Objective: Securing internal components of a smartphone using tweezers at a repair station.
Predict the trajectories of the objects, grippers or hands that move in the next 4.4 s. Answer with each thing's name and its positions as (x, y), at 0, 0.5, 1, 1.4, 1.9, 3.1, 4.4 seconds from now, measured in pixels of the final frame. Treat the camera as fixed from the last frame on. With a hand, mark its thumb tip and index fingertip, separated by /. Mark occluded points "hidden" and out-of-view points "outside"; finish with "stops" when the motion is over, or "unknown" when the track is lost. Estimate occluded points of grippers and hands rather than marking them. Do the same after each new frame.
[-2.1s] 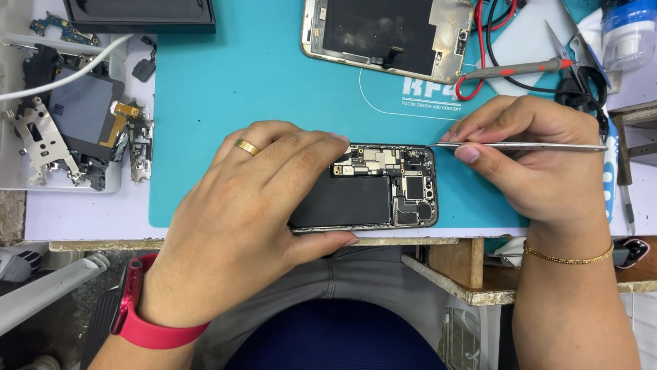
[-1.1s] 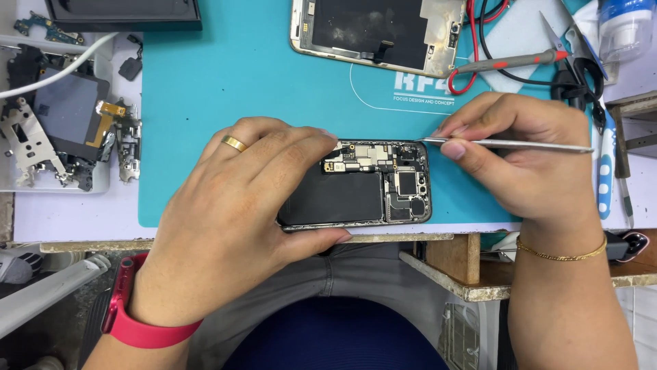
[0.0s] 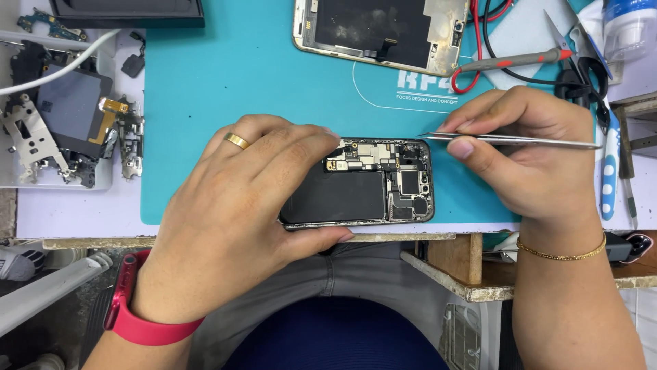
curved metal tweezers: (510, 140) (499, 144) (516, 143) (511, 144) (519, 145) (527, 152) (520, 160)
right hand: (451, 142)/(477, 135) (438, 146)/(462, 137) (453, 138)/(480, 136) (448, 144)/(473, 141) (453, 141)/(478, 144) (457, 150)/(479, 146) (453, 159)/(468, 153)

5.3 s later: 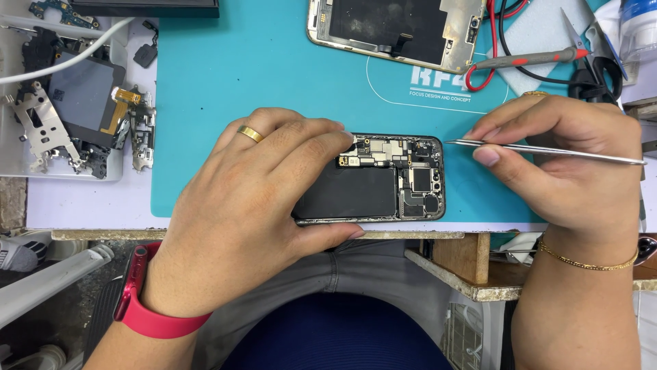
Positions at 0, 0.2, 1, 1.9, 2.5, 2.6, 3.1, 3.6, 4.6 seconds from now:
curved metal tweezers: (544, 151) (539, 152) (564, 169) (554, 138) (533, 140) (533, 139) (527, 142) (521, 144) (540, 139)
left hand: (361, 235)/(343, 143) (360, 234)/(344, 143) (380, 235)/(356, 157) outside/(458, 349) (371, 228)/(352, 135) (373, 229)/(348, 134) stops
right hand: (474, 146)/(494, 144) (469, 147)/(486, 144) (501, 183)/(517, 173) (486, 127)/(515, 124) (468, 135)/(500, 138) (467, 136)/(498, 139) (460, 137)/(494, 144) (456, 140)/(482, 144) (471, 134)/(501, 136)

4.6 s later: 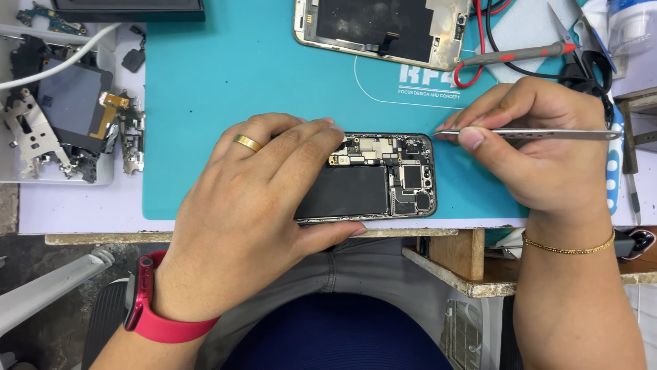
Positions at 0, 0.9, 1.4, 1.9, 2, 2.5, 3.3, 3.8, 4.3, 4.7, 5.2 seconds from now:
curved metal tweezers: (528, 134) (520, 136) (514, 137) (512, 137) (511, 138) (514, 134) (510, 136) (513, 135) (508, 138) stops
right hand: (460, 131)/(489, 132) (452, 132)/(481, 135) (450, 134)/(478, 137) (446, 134)/(473, 137) (448, 133)/(474, 136) (450, 136)/(474, 135) (447, 137)/(471, 137) stops

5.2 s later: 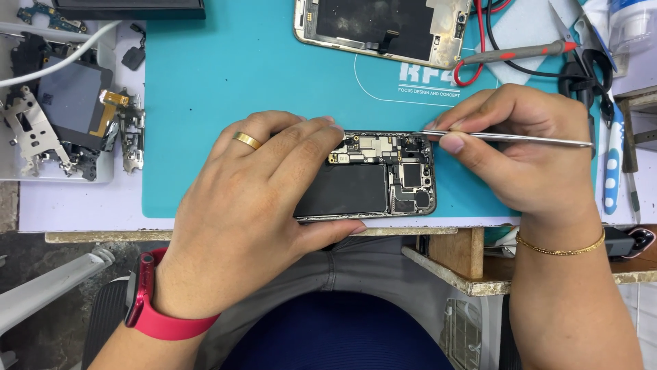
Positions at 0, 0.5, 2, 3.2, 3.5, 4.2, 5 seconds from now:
curved metal tweezers: (506, 138) (508, 136) (512, 135) (507, 136) (514, 136) (527, 132) (512, 136)
right hand: (444, 138)/(466, 138) (445, 138)/(468, 136) (447, 136)/(469, 133) (446, 138)/(464, 135) (454, 140)/(469, 137) (465, 133)/(484, 129) (451, 136)/(472, 135)

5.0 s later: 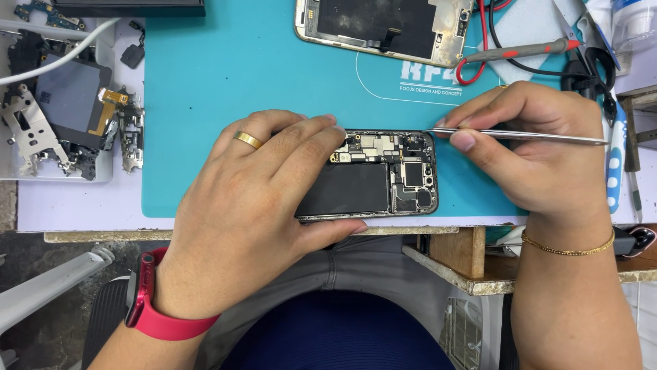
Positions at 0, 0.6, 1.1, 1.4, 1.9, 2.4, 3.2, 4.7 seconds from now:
curved metal tweezers: (515, 135) (530, 204) (532, 242) (577, 149) (556, 114) (513, 130) stops
left hand: (366, 227)/(335, 137) (400, 248)/(389, 201) (445, 293)/(453, 261) (392, 313)/(417, 295) (374, 310)/(388, 299) (367, 236)/(355, 136) (373, 226)/(351, 128) (381, 228)/(367, 120)
right hand: (454, 134)/(475, 134) (474, 236)/(482, 209) (496, 290)/(488, 263) (541, 170)/(536, 149) (514, 108)/(514, 95) (460, 134)/(471, 118) (453, 143)/(477, 134) (456, 137)/(480, 132)

